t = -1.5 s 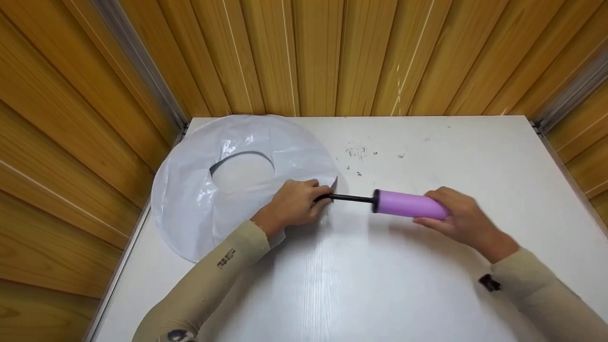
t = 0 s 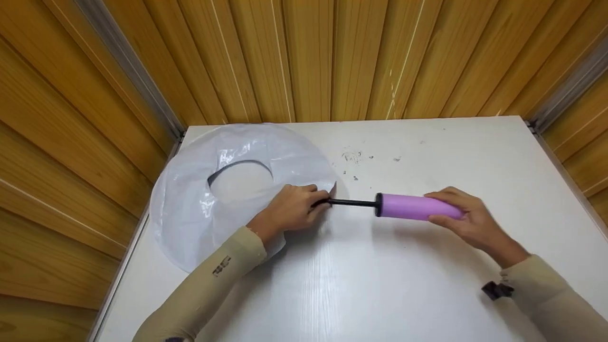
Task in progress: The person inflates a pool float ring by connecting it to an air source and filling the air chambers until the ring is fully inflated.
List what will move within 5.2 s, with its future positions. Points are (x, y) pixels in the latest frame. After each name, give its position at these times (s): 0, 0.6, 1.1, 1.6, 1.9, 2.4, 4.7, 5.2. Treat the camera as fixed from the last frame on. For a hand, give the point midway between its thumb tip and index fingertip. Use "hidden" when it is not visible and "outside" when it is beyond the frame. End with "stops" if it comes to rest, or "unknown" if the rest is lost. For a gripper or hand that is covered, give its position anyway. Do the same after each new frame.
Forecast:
purple hand air pump: (404, 207) (390, 214) (374, 209) (386, 205) (377, 203) (389, 208) (375, 206) (372, 204)
right hand: (429, 210) (419, 222) (400, 218) (412, 210) (403, 211) (415, 214) (401, 211) (399, 207)

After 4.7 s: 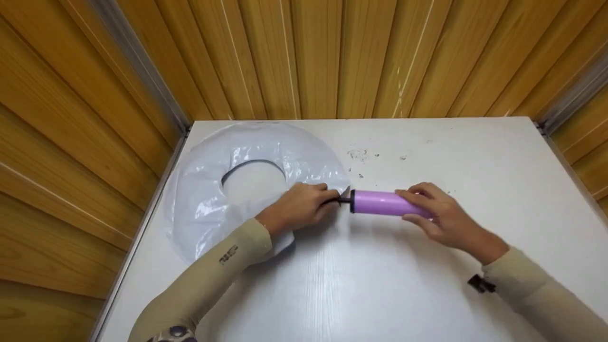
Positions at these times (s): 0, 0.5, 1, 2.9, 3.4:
white inflatable pool ring: (237, 209) (232, 202) (227, 202) (234, 206) (238, 206)
purple hand air pump: (380, 202) (378, 200) (395, 206) (392, 205) (378, 201)
right hand: (407, 208) (405, 203) (424, 211) (420, 213) (402, 206)

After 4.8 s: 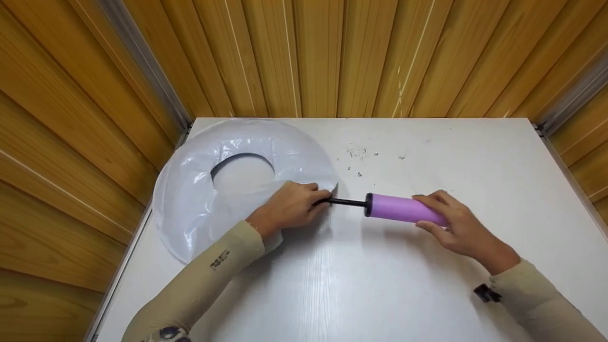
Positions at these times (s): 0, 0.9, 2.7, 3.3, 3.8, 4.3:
purple hand air pump: (393, 208) (403, 209) (396, 211) (384, 206) (381, 191) (410, 210)
left hand: (333, 205) (323, 207) (323, 208) (330, 202) (341, 196) (330, 205)
right hand: (421, 212) (428, 216) (422, 219) (414, 213) (407, 201) (435, 218)

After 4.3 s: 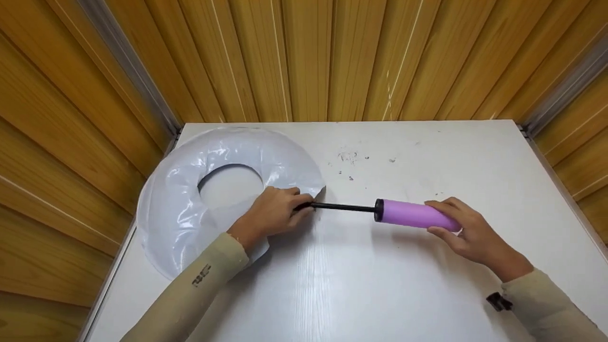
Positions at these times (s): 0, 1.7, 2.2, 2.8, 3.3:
purple hand air pump: (402, 214) (385, 215) (379, 205) (379, 208) hidden
right hand: (426, 220) (412, 219) (408, 213) (407, 215) unknown

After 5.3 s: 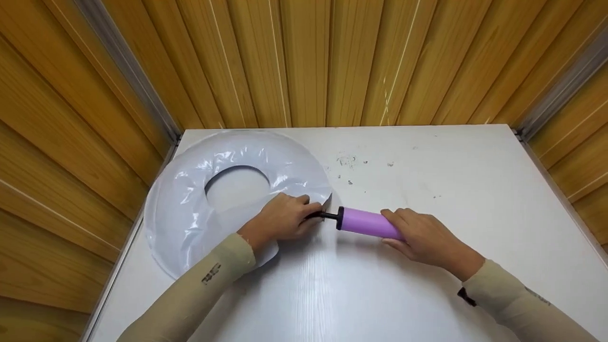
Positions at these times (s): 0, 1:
right hand: (388, 231) (390, 218)

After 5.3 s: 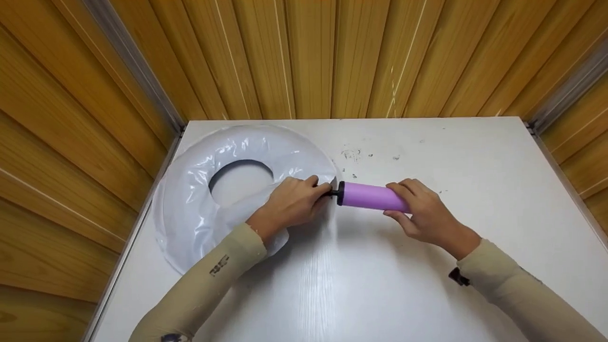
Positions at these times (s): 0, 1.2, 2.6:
purple hand air pump: (369, 197) (372, 200) (396, 210)
right hand: (392, 201) (395, 204) (414, 216)

